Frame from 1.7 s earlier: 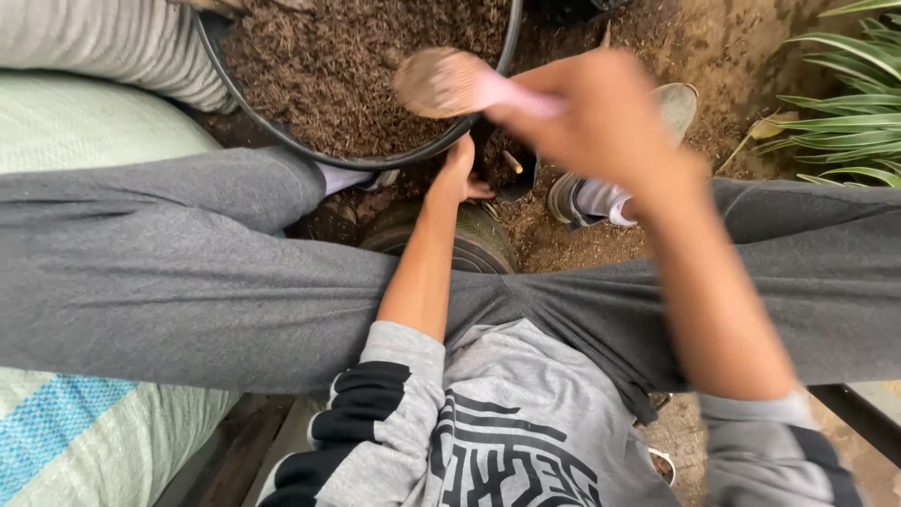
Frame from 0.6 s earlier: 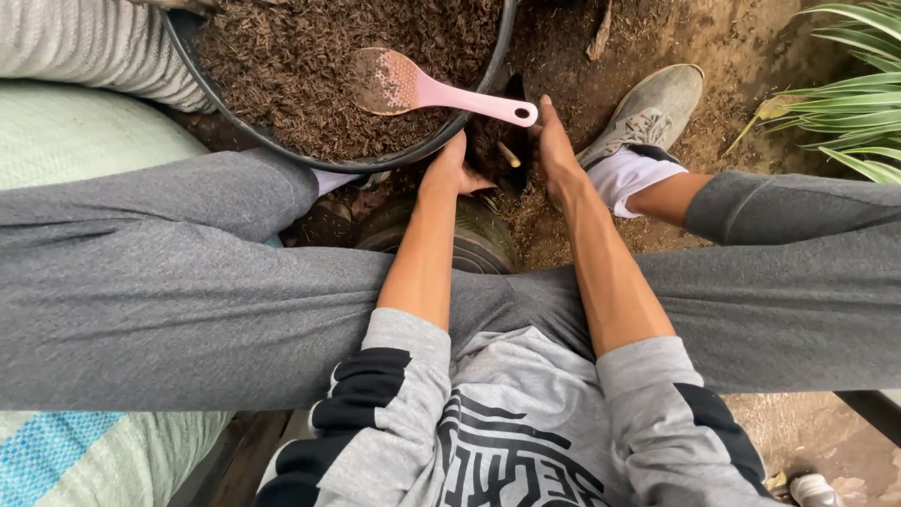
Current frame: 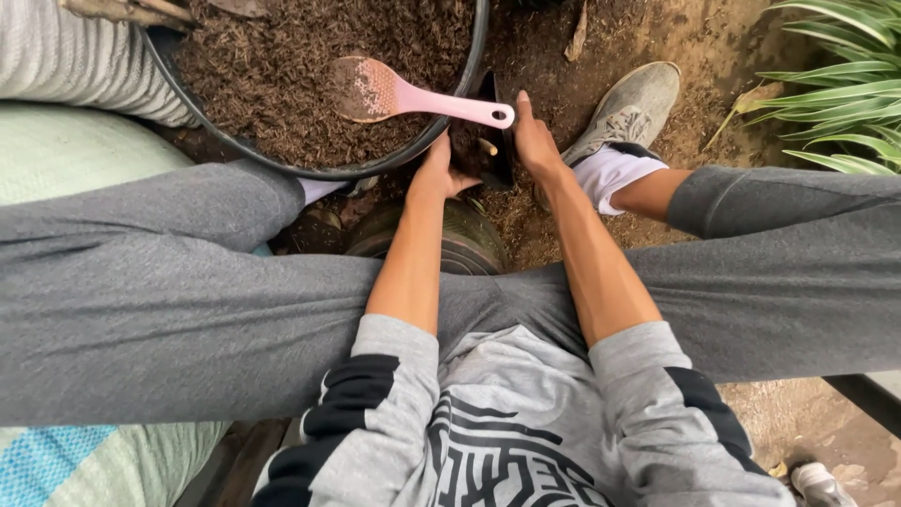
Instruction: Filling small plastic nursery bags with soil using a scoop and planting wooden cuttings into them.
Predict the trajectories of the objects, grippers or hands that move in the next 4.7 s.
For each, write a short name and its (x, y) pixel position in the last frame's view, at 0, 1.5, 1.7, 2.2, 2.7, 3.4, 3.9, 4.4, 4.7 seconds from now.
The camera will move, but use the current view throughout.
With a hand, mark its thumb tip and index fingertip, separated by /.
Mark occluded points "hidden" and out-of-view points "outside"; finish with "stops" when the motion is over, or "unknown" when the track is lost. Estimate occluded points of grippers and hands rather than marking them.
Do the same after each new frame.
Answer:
pink plastic scoop: (403, 96) (403, 96) (403, 96) (403, 96) (403, 96) (403, 96) (410, 74) outside outside
left hand: (445, 112)/(467, 147) (444, 98)/(444, 124) (445, 99)/(443, 125) (454, 92)/(445, 102) (443, 103)/(446, 118) (434, 128)/(448, 141) (451, 134)/(430, 151) (323, 189)/(361, 169) (298, 190)/(342, 176)
right hand: (519, 92)/(504, 127) (525, 94)/(529, 110) (568, 87)/(559, 108) (545, 99)/(540, 119) (540, 121)/(507, 168) (544, 2)/(514, 32) (437, 103)/(459, 69) outside outside

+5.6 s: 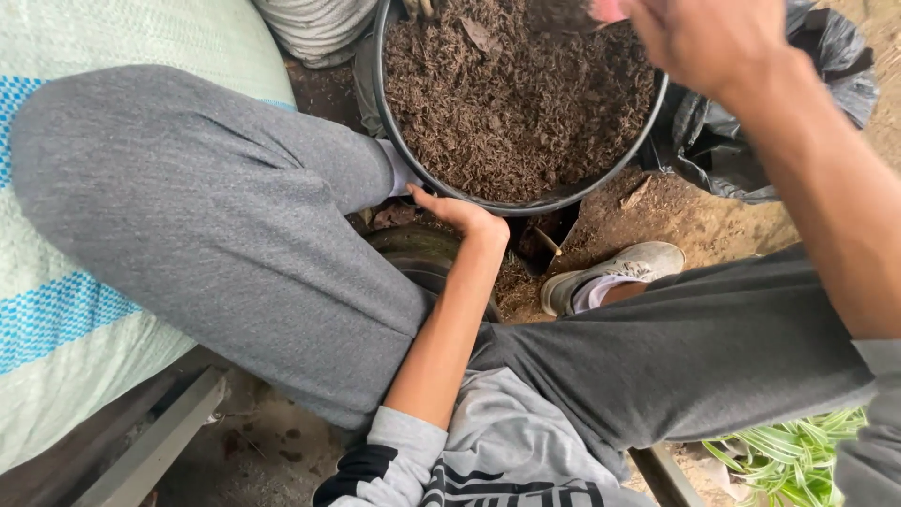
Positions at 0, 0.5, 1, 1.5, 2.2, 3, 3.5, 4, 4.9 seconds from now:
pink plastic scoop: (605, 10) (555, 117) (595, 101) (701, 161) (611, 242) (576, 225) (564, 245) (576, 247) (574, 218)
left hand: (410, 190)/(434, 193) (408, 192)/(427, 180) (412, 193)/(419, 205) (569, 279)/(565, 290) (595, 312)/(567, 257) (595, 304)/(576, 246) (594, 314)/(568, 305) (592, 324)/(573, 266) (584, 312)/(559, 282)
right hand: outside/(675, 46) (570, 112)/(605, 142) (613, 96)/(616, 113) (724, 157)/(714, 182) (632, 255)/(632, 253) (592, 239)/(602, 247) (583, 269)/(589, 265) (594, 265)/(602, 268) (607, 232)/(594, 227)

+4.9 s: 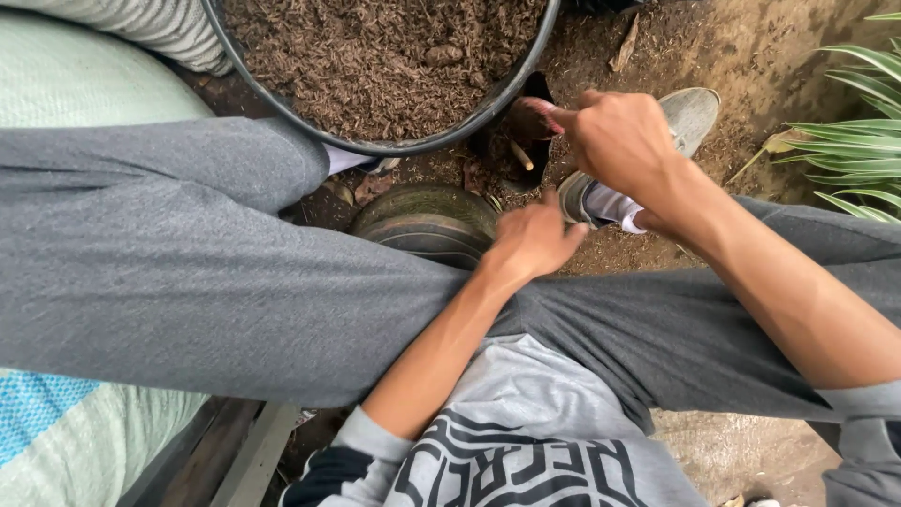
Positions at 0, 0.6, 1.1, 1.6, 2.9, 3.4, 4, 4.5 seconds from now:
pink plastic scoop: (549, 115) (560, 145) (556, 155) (562, 133) (559, 147) (530, 117) (554, 126) (548, 134)
left hand: (582, 221)/(547, 198) (520, 143)/(504, 186) (533, 160)/(520, 160) (534, 165)/(526, 172) (534, 171)/(520, 165) (520, 211)/(501, 164) (560, 248)/(528, 154) (563, 248)/(535, 162)
right hand: (581, 118)/(568, 118) (587, 165)/(595, 171) (581, 170)/(591, 173) (601, 128)/(606, 154) (570, 157)/(582, 162) (569, 92)/(594, 111) (585, 132)/(596, 142) (567, 155)/(580, 159)

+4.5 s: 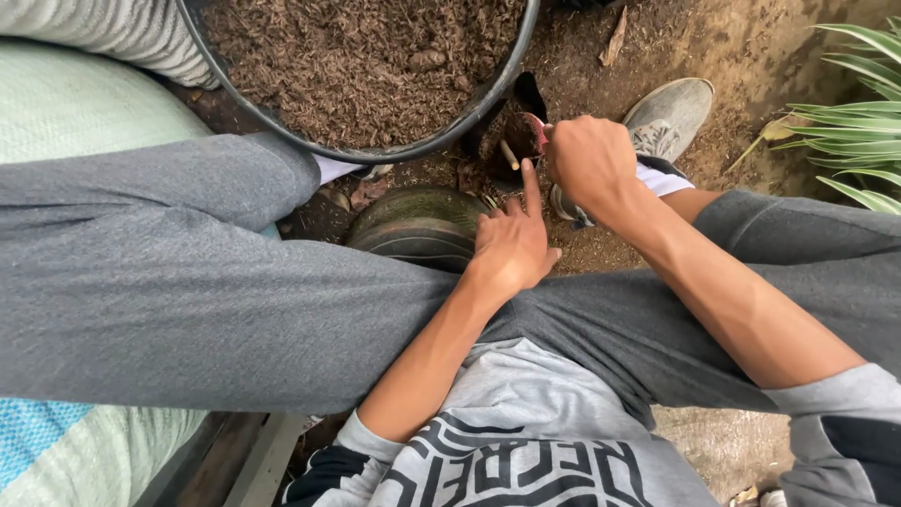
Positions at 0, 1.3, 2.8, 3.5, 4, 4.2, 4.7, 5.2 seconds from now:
pink plastic scoop: (539, 134) (536, 165) (535, 117) (542, 132) (546, 135) (544, 139) (571, 123) (463, 68)
left hand: (556, 248)/(525, 163) (534, 236)/(514, 163) (559, 252)/(526, 168) (562, 252)/(523, 167) (562, 252)/(528, 167) (561, 251)/(528, 166) (539, 249)/(509, 176) (479, 123)/(458, 135)
right hand: (558, 155)/(572, 158) (536, 170)/(549, 167) (570, 123)/(582, 153) (561, 135)/(574, 160) (555, 148)/(572, 155) (556, 156)/(568, 163) (590, 132)/(606, 134) (505, 98)/(508, 119)

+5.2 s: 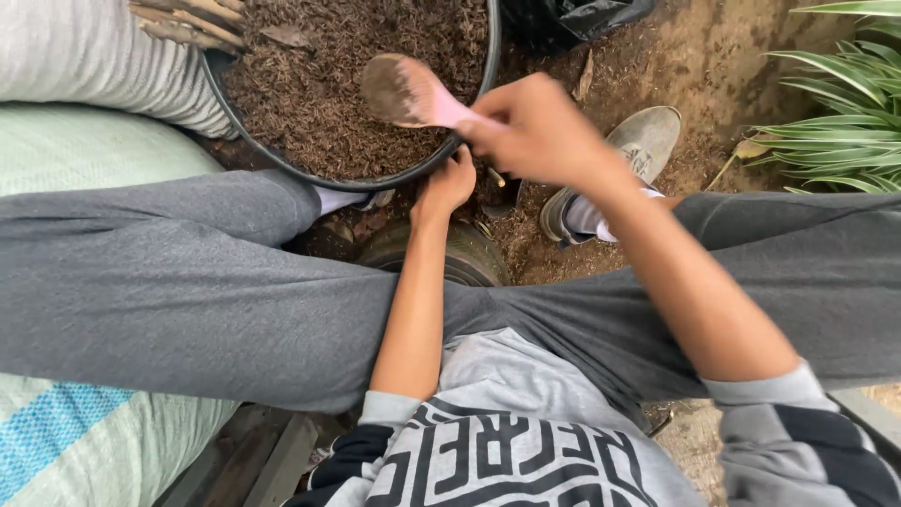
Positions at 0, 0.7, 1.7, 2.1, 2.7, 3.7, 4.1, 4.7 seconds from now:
pink plastic scoop: (436, 104) (418, 98) stops
left hand: (462, 154)/(447, 167) (460, 142)/(454, 161) (476, 133)/(475, 137) (444, 169)/(482, 182) (447, 167)/(494, 182) (460, 139)/(443, 159) (456, 147)/(476, 157) (468, 143)/(457, 155)
right hand: (468, 123)/(473, 142) (545, 122)/(531, 152) (569, 89)/(559, 91) (542, 80)/(498, 122) (516, 83)/(499, 104) (562, 109)/(529, 137) (560, 112)/(532, 140) (560, 36)/(550, 80)

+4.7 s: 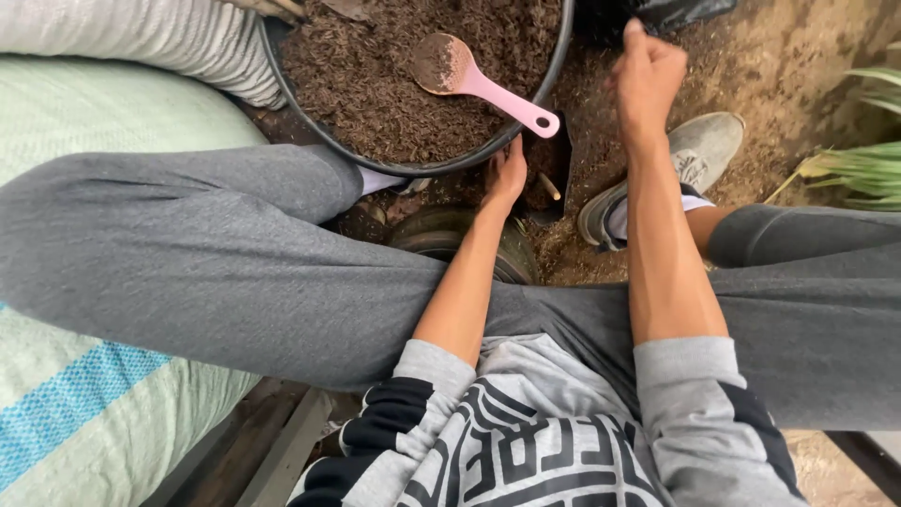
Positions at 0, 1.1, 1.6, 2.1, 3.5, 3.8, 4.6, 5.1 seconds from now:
pink plastic scoop: (474, 82) (445, 70) outside hidden outside (463, 50) (516, 22) (663, 105)
left hand: (514, 133)/(499, 144) (352, 148)/(415, 132) (393, 181)/(412, 186) (390, 180)/(417, 170) (393, 178)/(419, 157) (387, 177)/(417, 162) (390, 174)/(417, 140) (592, 220)/(542, 197)
right hand: (632, 27)/(615, 74) (459, 122)/(477, 115) outside outside outside (473, 46)/(507, 79) (522, 20)/(533, 64) (680, 116)/(676, 155)

